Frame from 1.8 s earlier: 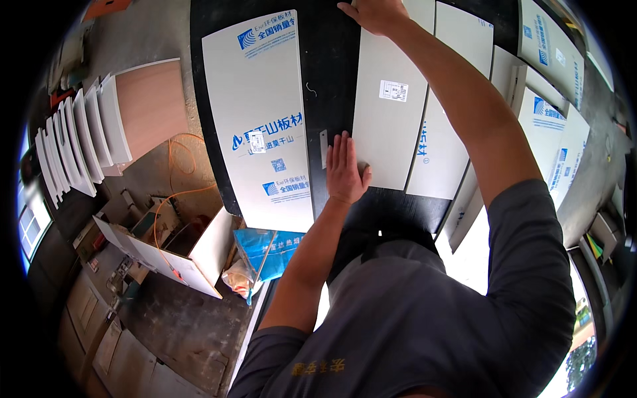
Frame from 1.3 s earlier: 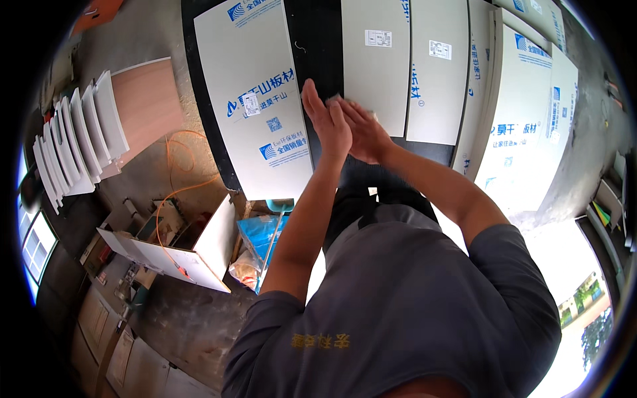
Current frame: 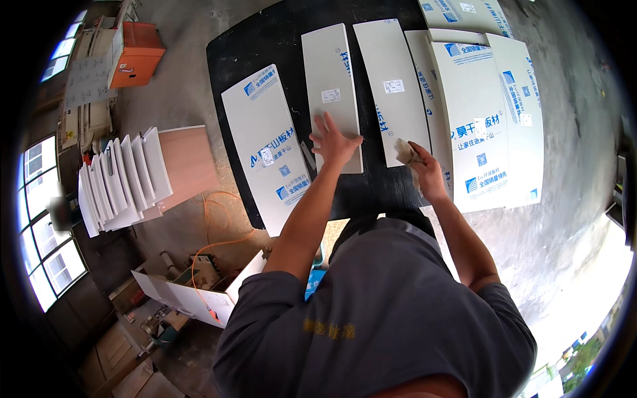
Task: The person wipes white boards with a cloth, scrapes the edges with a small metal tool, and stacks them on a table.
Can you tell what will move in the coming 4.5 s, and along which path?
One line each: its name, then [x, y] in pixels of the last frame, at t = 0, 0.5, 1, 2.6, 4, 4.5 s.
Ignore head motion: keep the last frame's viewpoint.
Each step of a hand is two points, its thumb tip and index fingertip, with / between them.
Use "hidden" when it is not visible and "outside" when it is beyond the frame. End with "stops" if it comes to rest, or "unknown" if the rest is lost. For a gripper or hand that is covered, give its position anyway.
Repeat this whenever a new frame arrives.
crumpled beige cloth: [405, 151] [285, 224] [291, 132] [323, 101] [281, 227] [271, 152]
narrow white board with drilled holes: [331, 96] [309, 149] [313, 179] [313, 173] [297, 163] [293, 162]
left hand: [361, 139]/[324, 112] [284, 186]/[317, 160] [289, 247]/[294, 222] [279, 245]/[291, 230] [258, 226]/[271, 197] [251, 225]/[267, 195]
right hand: [413, 162]/[407, 143] [317, 234]/[286, 228] [303, 160]/[292, 137] [311, 136]/[316, 105] [307, 249]/[283, 225] [280, 185]/[270, 153]

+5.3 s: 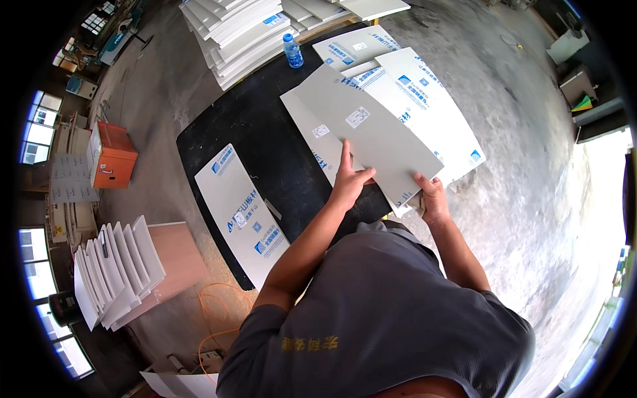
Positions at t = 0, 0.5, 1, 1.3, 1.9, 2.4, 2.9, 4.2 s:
crumpled beige cloth: [418, 202] [465, 177] [467, 184] [452, 180] [353, 191] [314, 226] [319, 144] [276, 163]
narrow white board with drilled holes: [366, 129] [436, 109] [428, 109] stops
narrow white board with drilled holes: [315, 134] [315, 134] [322, 135] [311, 160] [316, 212] [308, 231] [300, 223] [286, 225]
left hand: [372, 169]/[345, 141] [425, 137]/[412, 114] [357, 162]/[324, 156] [340, 195]/[302, 193] [322, 259]/[326, 252] [304, 272]/[312, 260] [306, 276]/[296, 276] [282, 273]/[263, 276]
right hand: [416, 174]/[412, 165] [470, 155]/[465, 150] [466, 175]/[460, 179] [452, 169]/[444, 171] [369, 197]/[353, 187] [329, 247]/[313, 224] [315, 161]/[320, 140] [277, 184]/[274, 162]

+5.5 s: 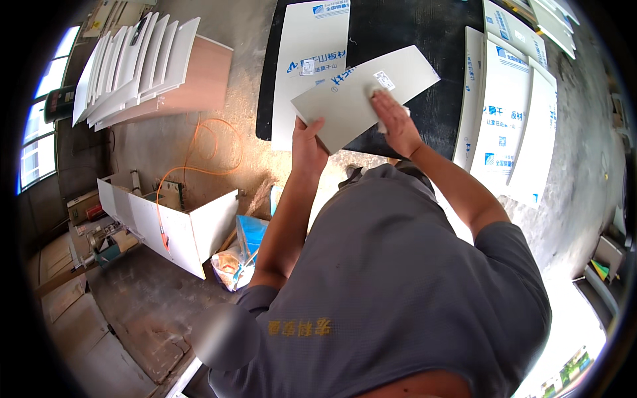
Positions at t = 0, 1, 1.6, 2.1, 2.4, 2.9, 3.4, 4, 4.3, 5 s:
crumpled beige cloth: [379, 102] [321, 102] [352, 50] [323, 83] [359, 39] [313, 64] [431, 68] [401, 82] [415, 98] [371, 113]
narrow white board with drilled holes: [364, 97] [386, 103] [384, 96] [384, 95] [390, 90] [389, 95] [373, 118] [361, 127] [360, 126] [367, 109]
left hand: [323, 118]/[313, 100] [292, 106]/[316, 86] [287, 84]/[320, 61] [285, 85]/[325, 64] [287, 80]/[331, 55] [287, 97]/[315, 81] [316, 126]/[313, 119] [289, 138]/[287, 137] [289, 132]/[287, 131] [295, 110]/[306, 110]
right hand: [388, 122]/[373, 97] [336, 129]/[333, 88] [343, 82]/[348, 46] [325, 163]/[317, 99] [360, 63]/[363, 34] [308, 102]/[311, 63] [408, 71]/[427, 62] [382, 103]/[397, 80] [393, 119]/[411, 97] [352, 150]/[359, 118]

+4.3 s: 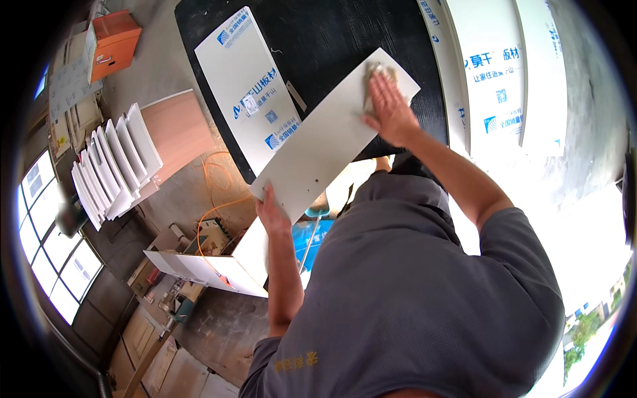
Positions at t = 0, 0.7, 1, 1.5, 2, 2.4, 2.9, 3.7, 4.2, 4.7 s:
crumpled beige cloth: [378, 78] [332, 128] [309, 149] [472, 189] [522, 122] [538, 110] [545, 99] [545, 138] [548, 137] [590, 112]
narrow white board with drilled holes: [540, 70] [540, 70] [540, 70] [540, 70] [540, 70] [523, 57] [514, 51] [517, 47] [487, 40] [457, 45]
narrow white board with drilled holes: [333, 134] [331, 116] [335, 113] [435, 192] [504, 73] [473, 52] [496, 55] [510, 60] [499, 54] [485, 37]
left hand: [266, 183]/[266, 176] [260, 159]/[272, 148] [262, 157]/[275, 145] [411, 249]/[429, 255] [480, 123]/[459, 79] [464, 117]/[437, 79] [491, 124]/[467, 84] [500, 142]/[504, 101] [524, 122]/[520, 85] [522, 96]/[505, 77]
right hand: [363, 115]/[373, 78] [332, 173]/[322, 141] [333, 175]/[308, 167] [491, 155]/[448, 130] [521, 97]/[500, 79] [534, 108]/[548, 90] [541, 100]/[548, 79] [539, 138]/[554, 112] [549, 132]/[549, 112] [596, 110]/[590, 105]

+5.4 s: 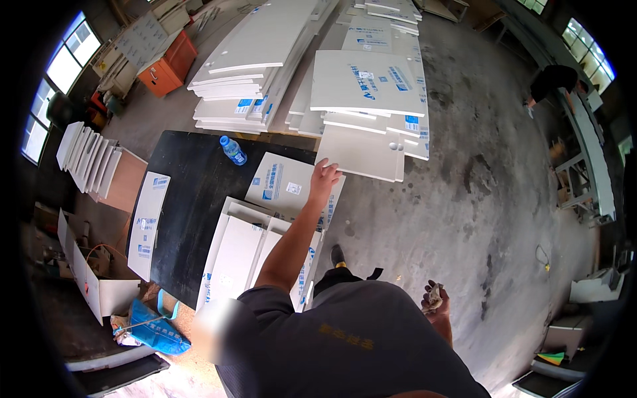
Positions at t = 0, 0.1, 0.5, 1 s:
crumpled beige cloth: [433, 297] [438, 285] [433, 191] [430, 133]
wide white board with blue print: [366, 81] [366, 81] [356, 80] [367, 102]
left hand: [333, 164]/[327, 159] [328, 138]/[323, 137] [305, 106]/[305, 111] [360, 126]/[351, 121]
right hand: [442, 285]/[430, 281] [448, 272]/[435, 269] [434, 175]/[423, 174] [432, 119]/[424, 120]

